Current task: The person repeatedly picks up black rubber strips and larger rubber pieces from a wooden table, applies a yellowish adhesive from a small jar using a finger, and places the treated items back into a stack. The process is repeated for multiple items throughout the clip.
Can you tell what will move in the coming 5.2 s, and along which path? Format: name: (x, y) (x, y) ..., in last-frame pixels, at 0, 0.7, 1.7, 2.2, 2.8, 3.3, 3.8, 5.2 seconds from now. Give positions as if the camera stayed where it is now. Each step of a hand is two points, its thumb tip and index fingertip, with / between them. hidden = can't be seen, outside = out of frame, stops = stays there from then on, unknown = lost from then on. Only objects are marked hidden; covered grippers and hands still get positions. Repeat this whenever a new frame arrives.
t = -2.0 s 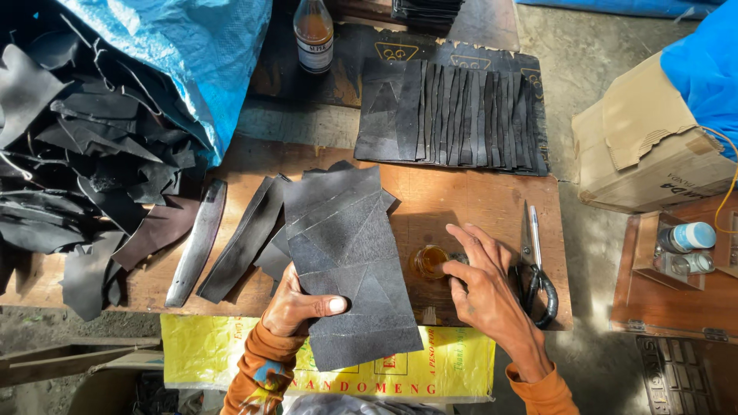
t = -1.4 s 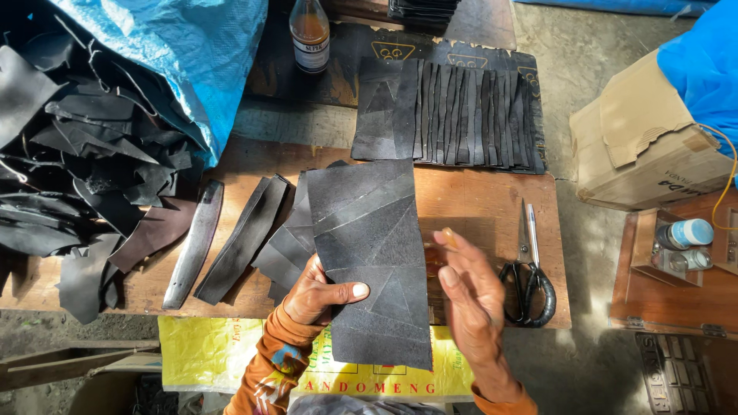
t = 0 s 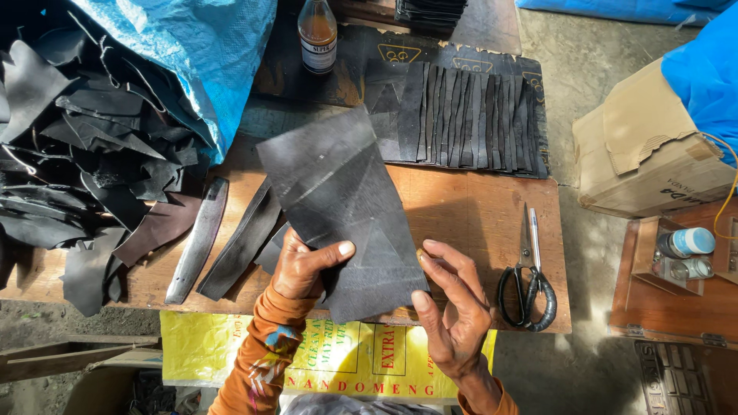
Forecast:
black patchwork rubber sheet: (344, 214) (337, 207) (339, 208) (326, 194) (328, 208) (343, 212) (343, 211) (356, 248)
left hand: (350, 248)/(346, 212) (344, 244)/(339, 207) (344, 245)/(338, 205) (336, 236)/(328, 202) (331, 239)/(325, 202) (346, 250)/(345, 210) (347, 249)/(346, 210) (346, 272)/(349, 229)
right hand: (418, 291)/(424, 258) (404, 295)/(422, 258) (426, 295)/(419, 242) (417, 297)/(419, 261) (462, 291)/(450, 274) (446, 282)/(440, 259) (432, 295)/(424, 259) (440, 280)/(435, 244)

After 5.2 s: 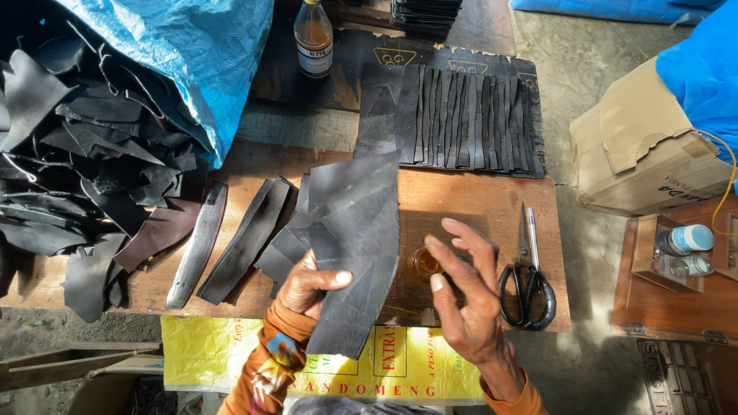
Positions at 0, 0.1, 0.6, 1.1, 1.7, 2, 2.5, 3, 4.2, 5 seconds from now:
black patchwork rubber sheet: (355, 248) (363, 252) (373, 287) (363, 250) (364, 142) (383, 98) (395, 108) (387, 114) stops
black patchwork rubber sheet: hidden hidden (342, 213) (342, 213) (342, 213) (342, 213) (342, 213) (342, 213) (337, 256) (336, 248)
stack of black rubber sheets: (288, 244) (288, 244) (288, 244) (288, 244) (288, 244) (288, 244) (288, 244) (288, 244) (321, 261) (322, 251)
left hand: (345, 272)/(348, 229) (352, 281)/(368, 242) (351, 315)/(377, 271) (348, 272)/(363, 236) (355, 166)/(357, 129) (372, 116)/(370, 76) (370, 111)/(350, 74) (307, 209)/(296, 190) (300, 292)/(316, 269) (306, 284)/(315, 274)
right hand: (439, 278)/(432, 242) (430, 284)/(419, 243) (438, 238)/(445, 199) (407, 317)/(415, 261) (487, 284)/(467, 264) (470, 278)/(454, 255) (469, 284)/(441, 257) (470, 288)/(447, 273) (444, 287)/(437, 274) (442, 289)/(434, 275)

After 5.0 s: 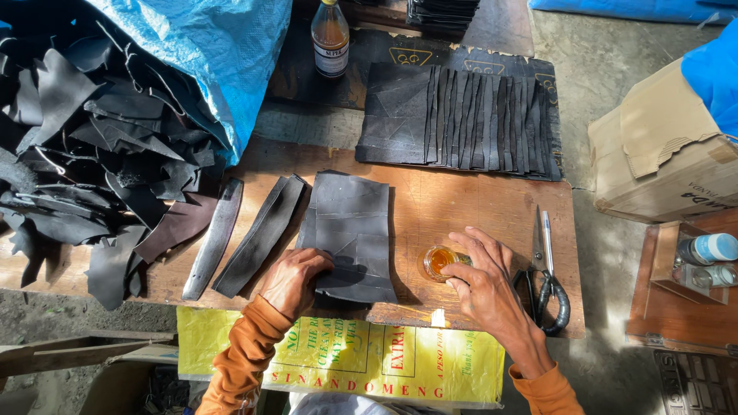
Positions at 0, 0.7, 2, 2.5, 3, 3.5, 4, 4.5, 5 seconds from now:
narrow black rubber strip: hidden (264, 232) (384, 289) (402, 326) (403, 326) (403, 327) (401, 328) (396, 321) (399, 313)
stack of black rubber sheets: (337, 242) (319, 246) stops
left hand: (319, 277)/(328, 267) (276, 246)/(267, 234) (377, 250)/(340, 206) (416, 296)/(425, 244) (416, 292)/(422, 243) (418, 304)/(427, 244) (418, 305)/(428, 244) (413, 289)/(415, 230) (414, 278)/(412, 217)
right hand: (452, 286)/(445, 272) (452, 285)/(446, 274) (412, 318)/(453, 268) (438, 275)/(449, 240) (435, 276)/(449, 243) (436, 274)/(448, 245) (436, 278)/(444, 247) (437, 285)/(436, 261) (432, 299)/(430, 269)

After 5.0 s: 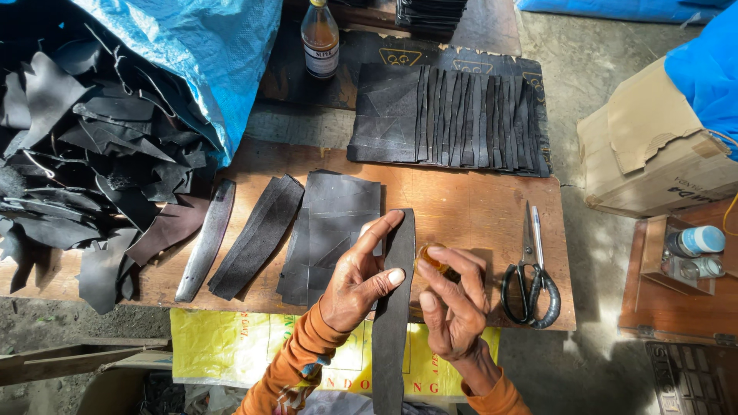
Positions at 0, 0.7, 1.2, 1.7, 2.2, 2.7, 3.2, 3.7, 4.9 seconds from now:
narrow black rubber strip: (391, 311) (389, 303) (391, 298) (389, 268) (392, 255) (382, 239) (389, 241) (379, 229) (382, 222)
left hand: (405, 276)/(402, 215) (399, 262)/(388, 203) (397, 257)/(383, 201) (391, 249)/(389, 209) (399, 253)/(386, 197) (387, 243)/(367, 185) (394, 263)/(397, 215) (387, 248)/(385, 218) (398, 262)/(390, 211)
right hand: (423, 296)/(420, 266) (417, 305)/(413, 270) (416, 307)/(410, 274) (430, 284)/(429, 241) (420, 287)/(413, 250) (413, 298)/(408, 261) (411, 284)/(409, 247) (456, 274)/(443, 262) (415, 287)/(410, 262)

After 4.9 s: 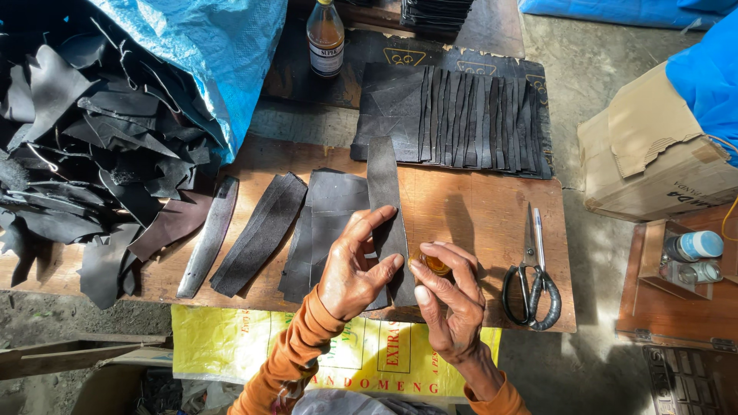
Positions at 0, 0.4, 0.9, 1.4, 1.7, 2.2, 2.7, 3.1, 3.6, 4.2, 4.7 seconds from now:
narrow black rubber strip: (387, 221) (387, 221) (381, 208) (375, 203) (372, 203) (376, 227) (400, 279) (396, 282) (400, 126) (417, 107) (407, 108)
left hand: (402, 261)/(395, 210) (400, 259)/(393, 208) (398, 257)/(387, 201) (397, 252)/(378, 189) (394, 249)/(374, 188) (378, 247)/(379, 218) (398, 299)/(414, 233) (380, 309)/(415, 249) (401, 144)/(400, 103) (411, 122)/(413, 80) (325, 257)/(318, 232)
right hand: (420, 286)/(415, 261) (428, 288)/(419, 265) (440, 293)/(424, 272) (423, 298)/(417, 265) (421, 301)/(415, 267) (439, 289)/(438, 256) (430, 274)/(439, 220) (450, 251)/(447, 214) (472, 282)/(450, 261) (470, 285)/(448, 272) (467, 280)/(441, 261)

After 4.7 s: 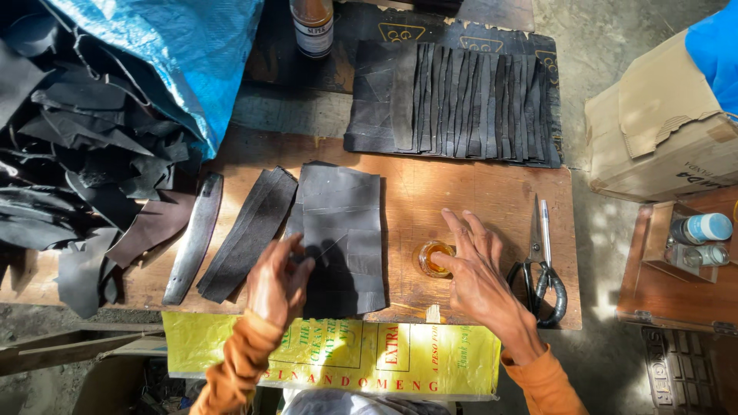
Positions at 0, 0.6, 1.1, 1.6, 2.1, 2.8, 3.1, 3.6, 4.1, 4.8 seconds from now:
black patchwork rubber sheet: (344, 239) (340, 244) (341, 245) (349, 304) (385, 329) (382, 323) (376, 309) (363, 285) (356, 273) (368, 280)
left hand: (312, 262)/(303, 236) (335, 289)/(304, 251) (313, 281)/(329, 264) (319, 265)/(314, 229) (377, 304)/(385, 276) (372, 300)/(380, 268) (368, 288)/(375, 258) (354, 271)/(356, 242) (350, 263)/(348, 235) (359, 261)/(363, 227)
right hand: (463, 281)/(435, 262) (463, 286)/(440, 272) (450, 279)/(444, 273) (450, 272)/(467, 234) (449, 260)/(465, 226) (444, 272)/(448, 239) (440, 266)/(441, 231) (428, 271)/(419, 240) (424, 274)/(412, 241) (439, 240)/(432, 196)

